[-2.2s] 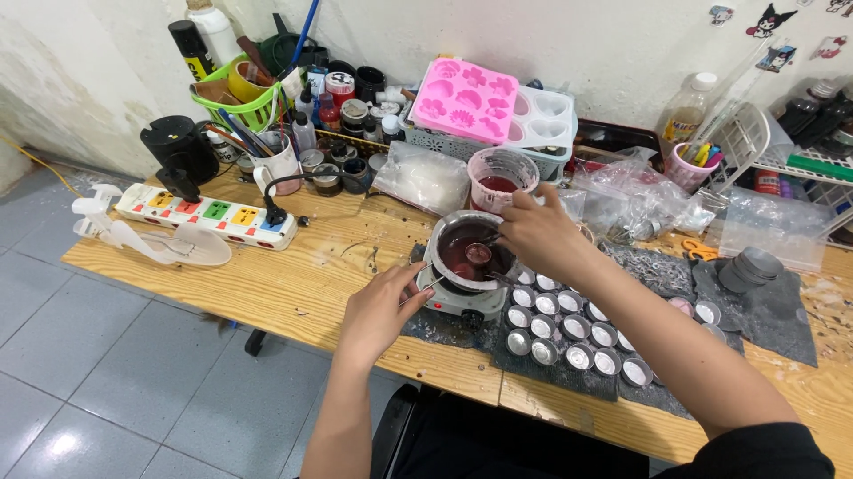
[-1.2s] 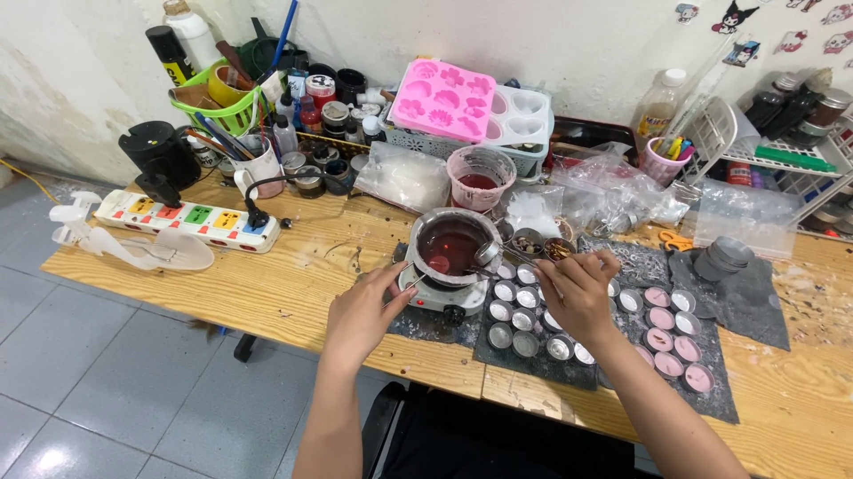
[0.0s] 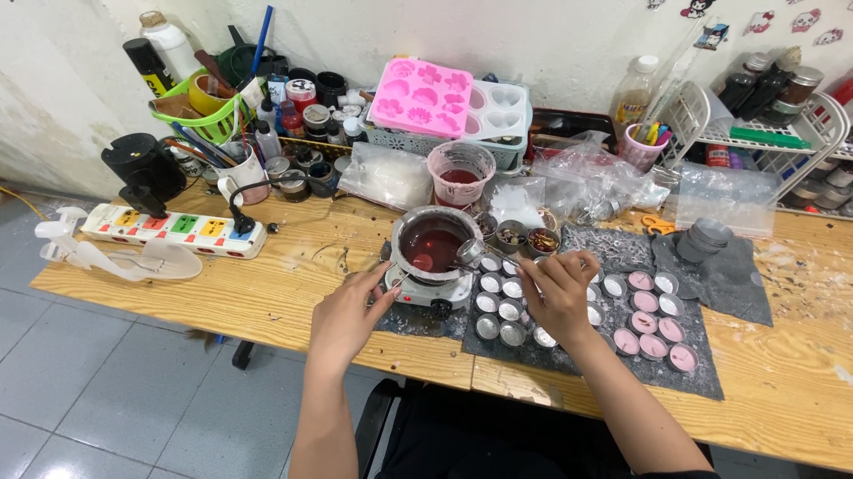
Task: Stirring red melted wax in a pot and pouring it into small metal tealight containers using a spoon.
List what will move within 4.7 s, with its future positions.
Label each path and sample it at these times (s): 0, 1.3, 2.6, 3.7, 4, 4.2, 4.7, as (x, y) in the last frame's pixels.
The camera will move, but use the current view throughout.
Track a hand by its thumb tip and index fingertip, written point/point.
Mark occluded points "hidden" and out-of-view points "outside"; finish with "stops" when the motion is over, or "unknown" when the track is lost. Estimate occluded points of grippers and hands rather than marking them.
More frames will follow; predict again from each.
metal spoon: (461, 269) (461, 269) (461, 269) (454, 246) (463, 230) (459, 245) (466, 249)
metal tweezers: (501, 255) (641, 304) (561, 299) hidden hidden hidden hidden
empty metal tealight cup: (469, 250) (617, 310) stops
right hand: (520, 270)/(522, 264) (650, 305)/(661, 312) (563, 313)/(571, 301) (472, 258)/(461, 250) (486, 238)/(481, 230) (479, 250)/(471, 241) (482, 231)/(478, 231)

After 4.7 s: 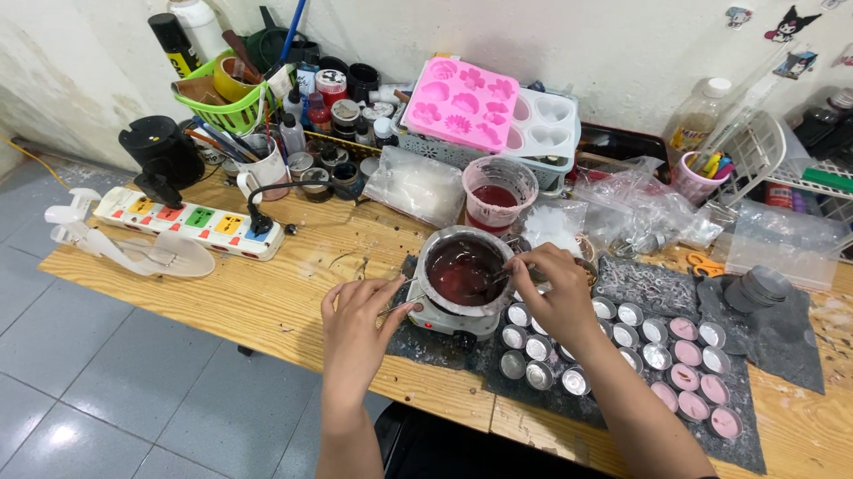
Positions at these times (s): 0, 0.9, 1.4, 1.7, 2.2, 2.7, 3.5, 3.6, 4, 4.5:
metal spoon: (496, 279) (483, 277) (491, 266) (495, 257) (491, 263) (494, 277) (492, 283) (488, 281) (492, 288) (477, 286)
right hand: (517, 265)/(512, 264) (499, 281)/(496, 273) (511, 275)/(508, 267) (520, 268)/(518, 263) (511, 272)/(507, 265) (511, 272)/(513, 270) (506, 273)/(512, 268) (503, 273)/(509, 271) (512, 272)/(516, 271) (489, 287)/(493, 280)

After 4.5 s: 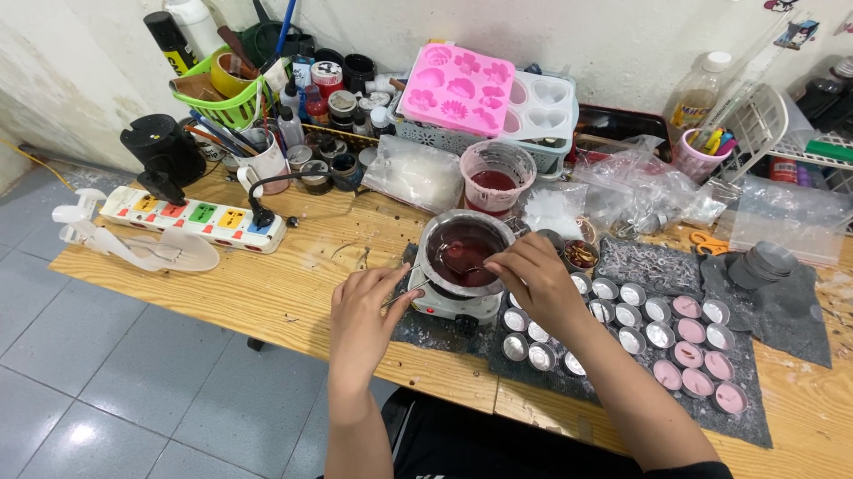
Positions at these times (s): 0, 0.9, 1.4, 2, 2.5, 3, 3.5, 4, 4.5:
metal spoon: (477, 269) (497, 275) stops
metal tweezers: hidden (610, 341) (607, 321) (477, 244) (461, 242) (522, 232) (544, 235) (712, 259) (692, 295)
right hand: (488, 269)/(492, 262) (613, 296)/(620, 291) (602, 328)/(618, 340) (515, 247)/(497, 238) (488, 244)/(484, 234) (538, 234)/(540, 229) (555, 238)/(555, 233) (719, 269)/(719, 265) (683, 284)/(690, 281)

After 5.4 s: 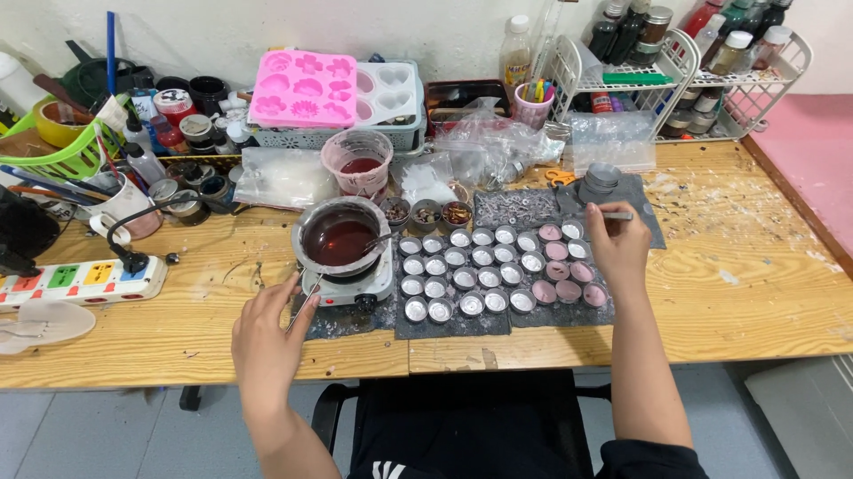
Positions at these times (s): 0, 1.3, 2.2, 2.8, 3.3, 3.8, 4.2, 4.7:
metal spoon: (376, 242) (376, 242) (376, 242) (376, 242) (373, 242) (376, 230) (355, 202) (345, 229)
metal tweezers: (602, 217) (410, 210) (473, 251) (460, 269) (460, 293) stops
pink wax tealight: (549, 233) (368, 230) (340, 240) stops
right hand: (590, 207)/(595, 214) (407, 209)/(408, 200) (475, 243)/(485, 246) (461, 274)/(474, 274) (383, 240)/(380, 236) (407, 181)/(397, 197) (394, 188)/(385, 190) (365, 236)/(359, 230)

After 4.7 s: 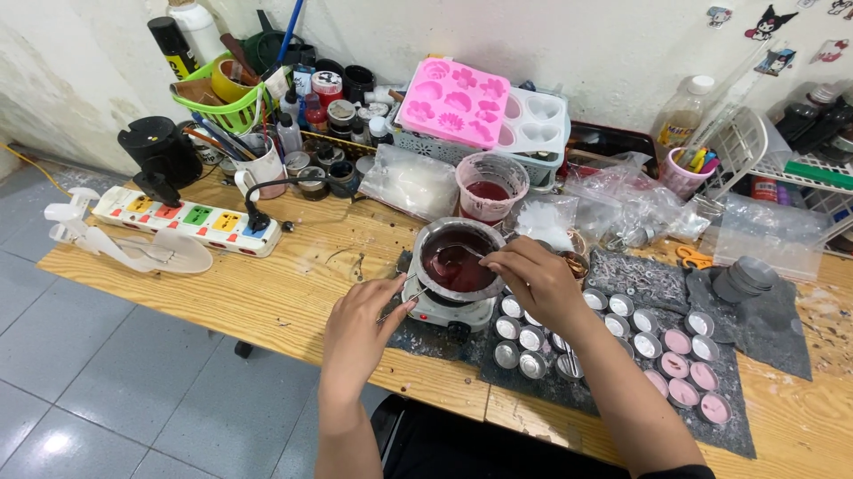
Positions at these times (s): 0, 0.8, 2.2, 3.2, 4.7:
metal spoon: (473, 254) (474, 258) (473, 267) (474, 272) (479, 265)
right hand: (492, 267)/(488, 260) (496, 276)/(488, 267) (498, 278)/(490, 272) (500, 275)/(498, 272) (504, 270)/(504, 265)

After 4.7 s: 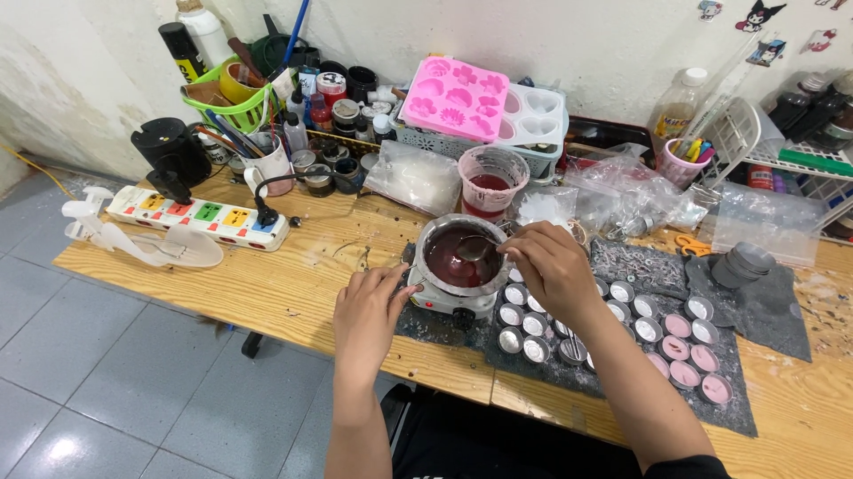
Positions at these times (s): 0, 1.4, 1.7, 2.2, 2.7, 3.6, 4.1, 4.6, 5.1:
right hand: (506, 251)/(505, 247) (492, 262)/(495, 256) (504, 257)/(505, 256) (503, 258)/(505, 255) (500, 262)/(500, 256) (506, 258)/(507, 257) (502, 260)/(507, 257) (500, 256)/(496, 251) (495, 262)/(497, 258)

